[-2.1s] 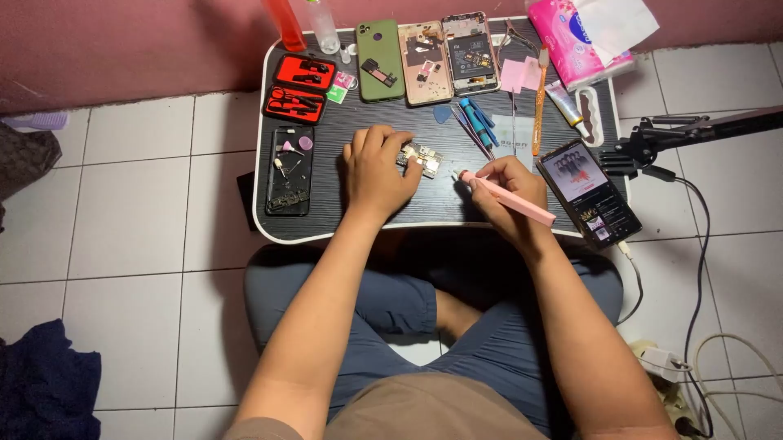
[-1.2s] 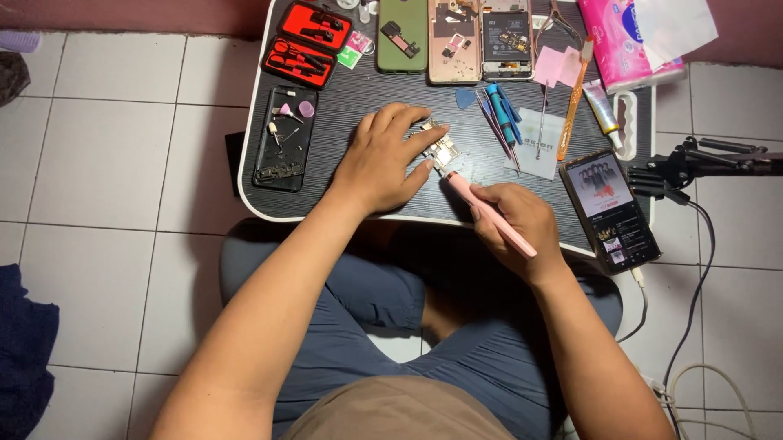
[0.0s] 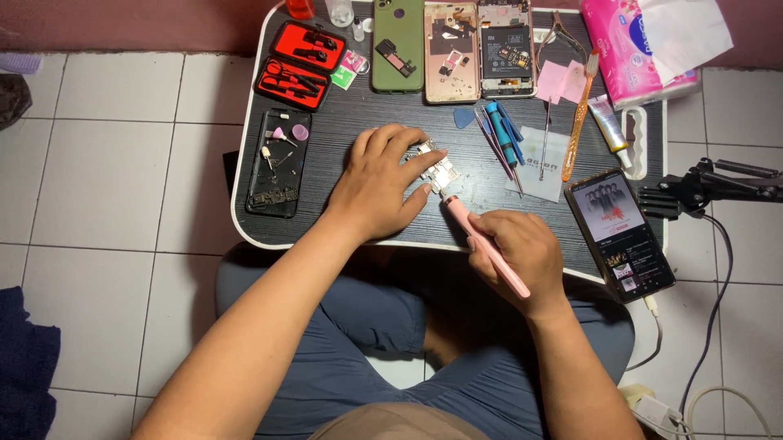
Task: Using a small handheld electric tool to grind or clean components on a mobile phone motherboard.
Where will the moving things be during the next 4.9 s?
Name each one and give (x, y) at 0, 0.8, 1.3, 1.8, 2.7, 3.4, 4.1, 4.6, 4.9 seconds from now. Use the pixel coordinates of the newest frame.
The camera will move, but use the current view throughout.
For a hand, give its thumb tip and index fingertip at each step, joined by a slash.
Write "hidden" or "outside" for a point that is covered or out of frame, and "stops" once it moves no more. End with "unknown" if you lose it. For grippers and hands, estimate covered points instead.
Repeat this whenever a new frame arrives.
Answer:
pink electric grinding pen: (487, 246) (486, 246) (489, 244) (487, 246) (491, 244) (494, 241) (496, 240) stops
right hand: (468, 240)/(477, 229) (467, 239)/(475, 228) (468, 238)/(476, 225) (469, 238)/(478, 229) (473, 233)/(481, 226) (476, 234)/(480, 217) (472, 227)/(479, 213) stops

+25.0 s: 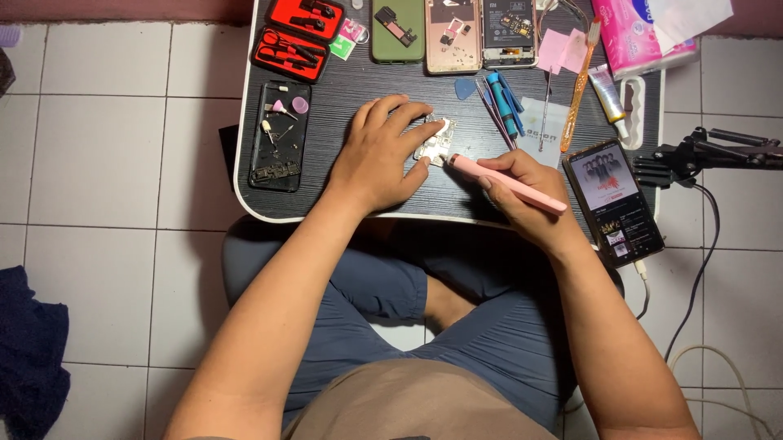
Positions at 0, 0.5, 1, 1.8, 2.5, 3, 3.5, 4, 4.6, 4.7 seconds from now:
pink electric grinding pen: (507, 183) (506, 183) (509, 185) (512, 186) (512, 184) (545, 173) (578, 181) (502, 174) stops
right hand: (482, 180)/(483, 168) (484, 179)/(482, 169) (487, 176)/(483, 168) (490, 177)/(486, 169) (490, 172)/(485, 164) (532, 159)/(511, 131) (526, 152)/(529, 162) (472, 154)/(474, 143) (472, 156)/(471, 153) (471, 156)/(472, 153)

